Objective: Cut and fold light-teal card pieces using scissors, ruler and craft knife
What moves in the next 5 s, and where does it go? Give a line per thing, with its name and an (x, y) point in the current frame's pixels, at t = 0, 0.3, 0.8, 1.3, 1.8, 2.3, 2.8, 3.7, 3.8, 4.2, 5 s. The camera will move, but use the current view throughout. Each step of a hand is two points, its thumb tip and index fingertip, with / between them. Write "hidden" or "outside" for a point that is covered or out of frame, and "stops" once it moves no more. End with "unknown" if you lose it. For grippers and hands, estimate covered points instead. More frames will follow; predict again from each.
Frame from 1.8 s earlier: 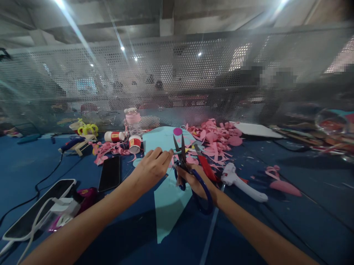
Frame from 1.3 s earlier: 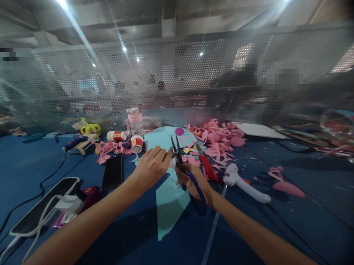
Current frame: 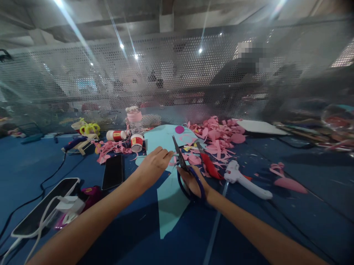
blue-handled scissors: hidden (188, 164) (192, 164) (191, 162) (194, 162) (198, 164) (191, 165) (190, 165) (190, 165) (190, 165) (196, 160)
thin light-teal card strip: hidden hidden hidden hidden (164, 159) (163, 156) (167, 150) (169, 154) (170, 154) (170, 154) (170, 150)
left hand: (163, 159)/(171, 155) (158, 155)/(169, 151) (163, 152)/(171, 146) (163, 155)/(175, 145) (169, 149)/(175, 143) (174, 153)/(171, 147) (173, 155)/(170, 150) (170, 157)/(171, 154) (170, 157)/(170, 155) (169, 156)/(171, 154) (169, 154)/(171, 153)

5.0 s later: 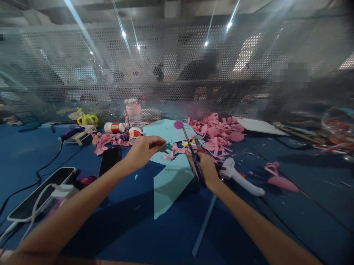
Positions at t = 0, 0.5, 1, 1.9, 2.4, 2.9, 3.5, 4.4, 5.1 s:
blue-handled scissors: (193, 155) (190, 154) (199, 154) (184, 151) stops
thin light-teal card strip: (167, 144) (151, 165) (163, 165) (183, 165) (185, 162) (181, 171) (173, 171) hidden hidden
folded light-teal card sheet: (161, 131) (161, 131) (161, 131) (161, 131) (161, 131) (161, 131) (161, 131) (153, 135) (161, 143)
left hand: (166, 148)/(168, 146) (164, 144)/(159, 144) (173, 183)/(178, 182) (171, 188)/(179, 186) (155, 156)/(153, 143) (148, 156)/(147, 147) (160, 164)/(163, 151) (159, 170)/(161, 161) (158, 154)/(158, 150)
right hand: (186, 152)/(191, 164) (189, 156)/(192, 163) (192, 150)/(193, 158) (174, 164)/(171, 168) (181, 157)/(181, 159) (176, 160)/(175, 169) (172, 164)/(173, 166) (151, 139)/(153, 136) (186, 153)/(186, 145)

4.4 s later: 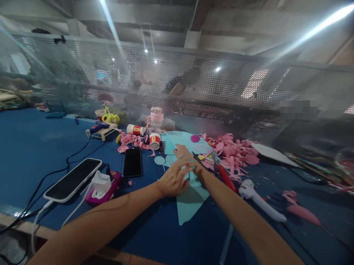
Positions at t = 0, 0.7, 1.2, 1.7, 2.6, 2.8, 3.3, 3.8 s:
folded light-teal card sheet: (175, 144) (191, 153) (197, 160) (197, 162) (197, 157) (198, 156) (205, 149) (206, 146)
left hand: (188, 178)/(194, 169) (186, 163)/(181, 159) (188, 167)/(184, 163) (188, 170)/(181, 164) (179, 158)/(175, 166) (182, 160)/(176, 167) (184, 161)/(178, 161) (178, 159)/(181, 152)
right hand: (171, 147)/(173, 145) (211, 167)/(211, 159) (206, 168)/(204, 164) (206, 167)/(201, 165) (212, 168)/(208, 158) (221, 163)/(215, 156) (223, 160)/(222, 156) (216, 162)/(216, 155)

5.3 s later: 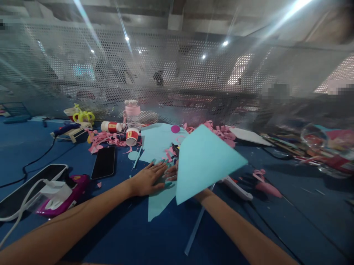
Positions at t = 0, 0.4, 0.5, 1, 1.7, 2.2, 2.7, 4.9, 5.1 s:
folded light-teal card sheet: hidden (167, 156) (169, 153) (216, 141) (205, 154) (207, 156) (206, 156) (162, 176) (160, 175)
clear plastic ruler: hidden hidden hidden hidden hidden hidden hidden (172, 139) (176, 183)
left hand: (166, 186)/(170, 169) (161, 177)/(158, 162) (157, 171)/(153, 157) (156, 167)/(156, 154) (169, 163)/(172, 147) (170, 164)/(172, 148) (169, 163)/(172, 149) (169, 156)/(167, 138) (173, 192)/(175, 168)

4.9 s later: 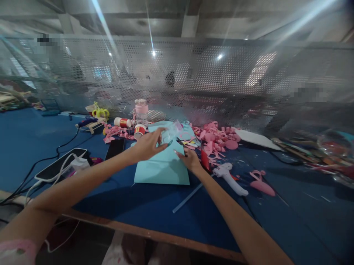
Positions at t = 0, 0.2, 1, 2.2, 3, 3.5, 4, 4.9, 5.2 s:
folded light-teal card sheet: (163, 166) (161, 164) (160, 165) (160, 165) (158, 160) (155, 161) stops
clear plastic ruler: (171, 132) (173, 170) (161, 179) (160, 164) (153, 167) (162, 181) (163, 168) (165, 172) (166, 173)
left hand: (168, 146)/(168, 131) (170, 178)/(174, 158) (169, 189)/(172, 173) (167, 174)/(170, 160) (165, 176)/(169, 172) (164, 196)/(170, 198) (166, 182)/(167, 187) (163, 188)/(177, 185) (163, 190)/(176, 178)

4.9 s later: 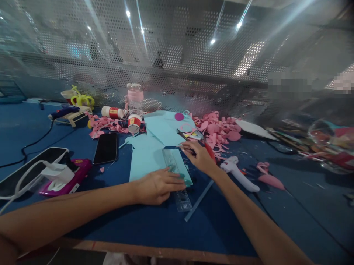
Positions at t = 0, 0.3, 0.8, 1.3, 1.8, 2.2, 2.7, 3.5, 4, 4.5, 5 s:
large light-teal card sheet with magenta circle: (171, 124) (171, 124) (171, 124) (171, 124) (171, 124) (171, 124) (171, 124) (172, 125) (168, 123) (172, 123) (184, 118)
left hand: (171, 193)/(187, 188) (170, 195)/(185, 179) (170, 207)/(183, 172) (163, 165)/(160, 146) (166, 170)/(169, 149) (171, 178)/(172, 160) (178, 180)/(177, 160) stops
right hand: (183, 150)/(179, 144) (180, 158)/(172, 149) (177, 157)/(171, 144) (167, 176)/(171, 152) (172, 158)/(173, 148) (184, 154)/(193, 146) (187, 147)/(191, 142) (184, 134)/(177, 128) (183, 124)/(177, 120) (201, 121)/(203, 113) (174, 120)/(174, 119)

